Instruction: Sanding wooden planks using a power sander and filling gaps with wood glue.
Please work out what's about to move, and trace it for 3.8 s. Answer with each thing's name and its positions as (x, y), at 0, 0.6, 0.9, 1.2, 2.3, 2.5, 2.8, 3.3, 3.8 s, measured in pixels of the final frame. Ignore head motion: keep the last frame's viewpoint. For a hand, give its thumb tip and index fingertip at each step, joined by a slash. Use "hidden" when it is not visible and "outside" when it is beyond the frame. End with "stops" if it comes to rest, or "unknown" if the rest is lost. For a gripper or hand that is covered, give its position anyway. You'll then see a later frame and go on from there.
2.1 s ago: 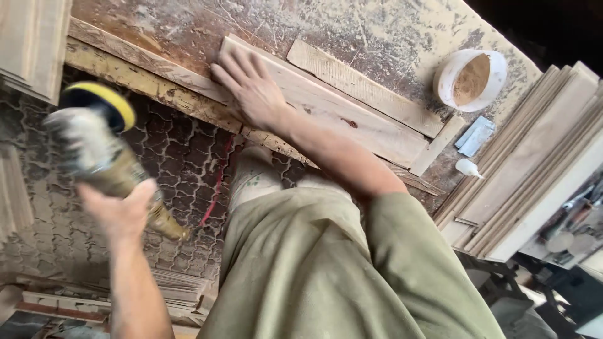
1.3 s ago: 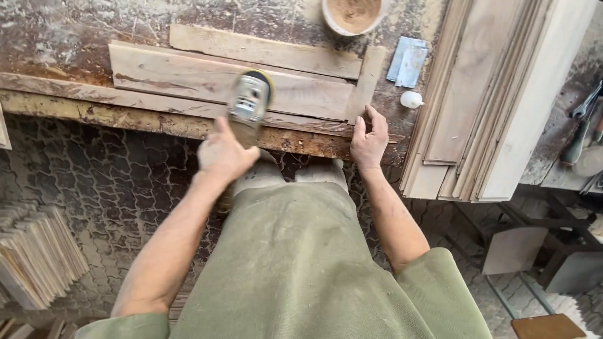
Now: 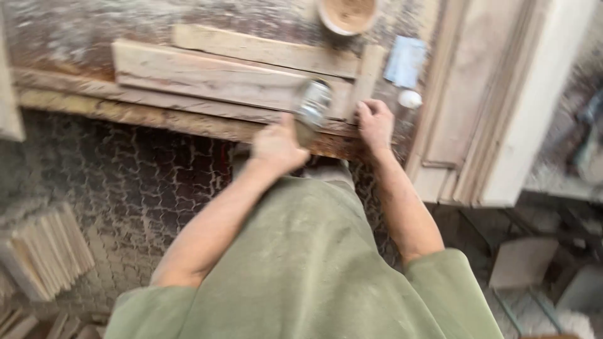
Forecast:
angle sander with yellow disc: (306, 122) (124, 116) (225, 123) (314, 142) (165, 132) (116, 132) (179, 136) (309, 145) (174, 128)
pale wooden plank with dark knot: (234, 82) (232, 93) (227, 85) (223, 88) (212, 88) (208, 89) (201, 88) (203, 88) (198, 92)
left hand: (301, 149)/(285, 122) (147, 131)/(107, 120) (236, 151)/(203, 125) (305, 167)/(293, 140) (173, 151)/(147, 134) (137, 147)/(111, 138) (190, 153)/(167, 140) (298, 167)/(288, 143) (183, 149)/(156, 133)
right hand: (359, 104)/(361, 103) (345, 97)/(357, 104) (345, 89)/(356, 98) (342, 93)/(357, 99) (353, 88)/(367, 96) (351, 88)/(364, 96) (345, 90)/(356, 100) (337, 91)/(349, 101) (340, 91)/(356, 90)

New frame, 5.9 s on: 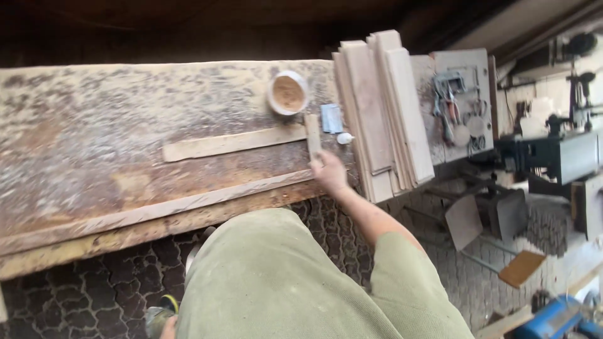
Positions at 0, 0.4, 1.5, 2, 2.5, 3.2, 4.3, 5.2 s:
angle sander with yellow disc: hidden (158, 330) (196, 327) (139, 316) (159, 231) (227, 198) (150, 250) (248, 226)
whitish wooden plank: (410, 115) (394, 114) (218, 180) (214, 180) (222, 186) (209, 192) stops
right hand: (310, 164)/(313, 154) (386, 157)/(413, 140) (256, 194)/(243, 169) (272, 179)/(265, 164) (292, 188)/(288, 174) (311, 174)/(310, 159) (311, 169)/(310, 159) (312, 167)/(310, 160)

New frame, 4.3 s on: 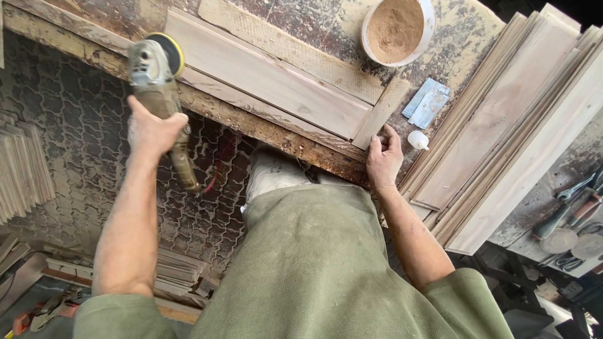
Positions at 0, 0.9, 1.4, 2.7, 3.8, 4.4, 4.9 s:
angle sander with yellow disc: (158, 99) (268, 140) (279, 143) (30, 122) (54, 138) (36, 148) (42, 155)
whitish wooden plank: (266, 77) (266, 77) (266, 77) (266, 77) (260, 57) (286, 73) outside
left hand: (192, 122)/(144, 100) (273, 164)/(253, 141) (280, 168)/(260, 141) (41, 133)/(44, 119) (69, 147)/(83, 124) (46, 160)/(50, 138) (47, 162)/(47, 145)
right hand: (376, 136)/(386, 123) (378, 135)/(385, 125) (381, 134)/(385, 125) (122, 182)/(141, 166) (291, 83)/(305, 66) (229, 43)/(247, 22) outside

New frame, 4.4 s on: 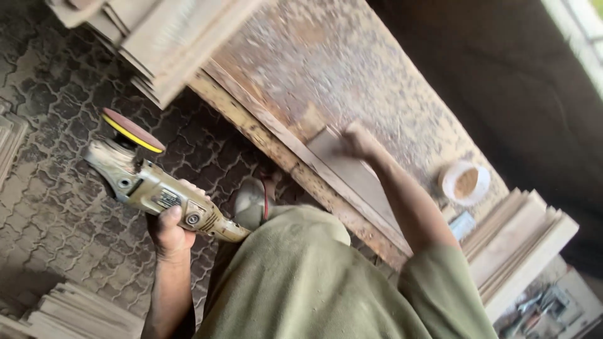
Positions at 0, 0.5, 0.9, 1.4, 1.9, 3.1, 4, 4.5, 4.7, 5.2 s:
angle sander with yellow disc: (162, 193) (127, 190) (103, 199) (184, 146) (200, 139) (223, 179) (231, 150) (209, 142) (228, 137) (279, 156)
whitish wooden plank: (363, 184) (296, 68) outside hidden hidden hidden hidden hidden hidden hidden
pinkish grained wooden plank: (532, 268) (532, 268) (532, 268) (532, 268) (469, 273) (320, 169) (335, 157) stops
left hand: (178, 210)/(170, 183) (137, 201)/(132, 180) (124, 209)/(115, 188) (182, 157)/(198, 146) (203, 153)/(211, 138) (231, 197)/(232, 176) (247, 168)/(231, 148) (238, 161)/(216, 141) (252, 154)/(231, 130) (281, 183)/(259, 151)
right hand: (331, 149)/(342, 138) (302, 77)/(302, 77) (214, 99)/(208, 101) (429, 251)/(439, 250) (428, 289)/(462, 302) (323, 209)/(340, 183) (245, 227)/(247, 196) (222, 222)/(231, 196) (241, 230)/(253, 188) (343, 243)/(356, 227)

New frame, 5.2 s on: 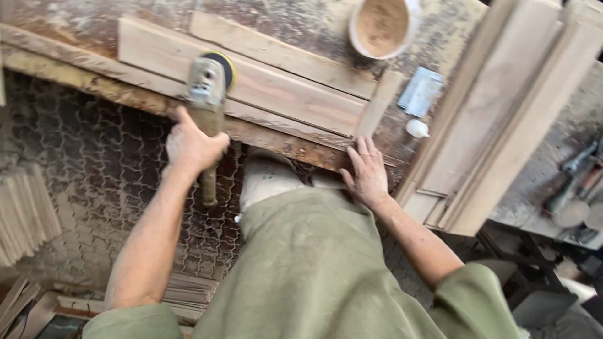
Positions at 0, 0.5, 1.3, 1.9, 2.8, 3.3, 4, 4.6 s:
angle sander with yellow disc: (206, 108) (300, 129) (208, 111) (239, 123) (250, 135) (208, 130) (205, 124) (106, 170)
pinkish grained wooden plank: (243, 77) (243, 77) (242, 84) (239, 95) (229, 92) (227, 82) (220, 79) (192, 88)
left hand: (222, 135)/(186, 113) (295, 154)/(279, 123) (219, 138)/(191, 113) (246, 148)/(217, 118) (247, 161)/(232, 138) (218, 153)/(190, 127) (212, 148)/(184, 123) (116, 170)/(111, 167)
right hand: (341, 169)/(348, 146) (355, 144)/(366, 133) (351, 131)/(357, 135) (357, 126)/(368, 112) (362, 113)/(366, 112) (359, 110)/(361, 111) (363, 107)/(368, 107) (198, 78)/(208, 45)

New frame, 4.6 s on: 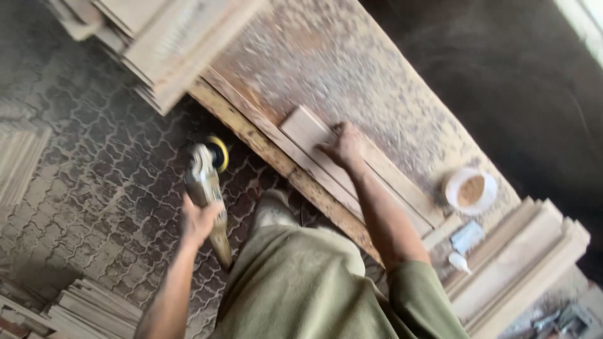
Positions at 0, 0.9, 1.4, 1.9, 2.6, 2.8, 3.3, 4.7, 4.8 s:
angle sander with yellow disc: (207, 193) (190, 213) (212, 216) (226, 230) (256, 247) (249, 248) (289, 149) (303, 163) (321, 180)
tan wooden plank: (537, 278) (537, 278) (537, 278) (551, 292) (386, 174) (381, 166) (375, 172) (365, 171) (364, 165)
left hand: (227, 200)/(203, 188) (192, 221)/(189, 216) (220, 207)/(217, 209) (232, 234)/(228, 230) (268, 256)/(251, 251) (265, 260)/(245, 252) (295, 174)/(277, 147) (304, 188)/(286, 158) (310, 200)/(299, 172)
right hand: (316, 148)/(334, 129) (235, 32)/(240, 32) (496, 267)/(515, 265) (487, 302)/(523, 305) (370, 201)/(384, 175) (371, 193)/(382, 173) (398, 220)/(407, 207) (407, 219)/(425, 211) (407, 218)/(426, 211)

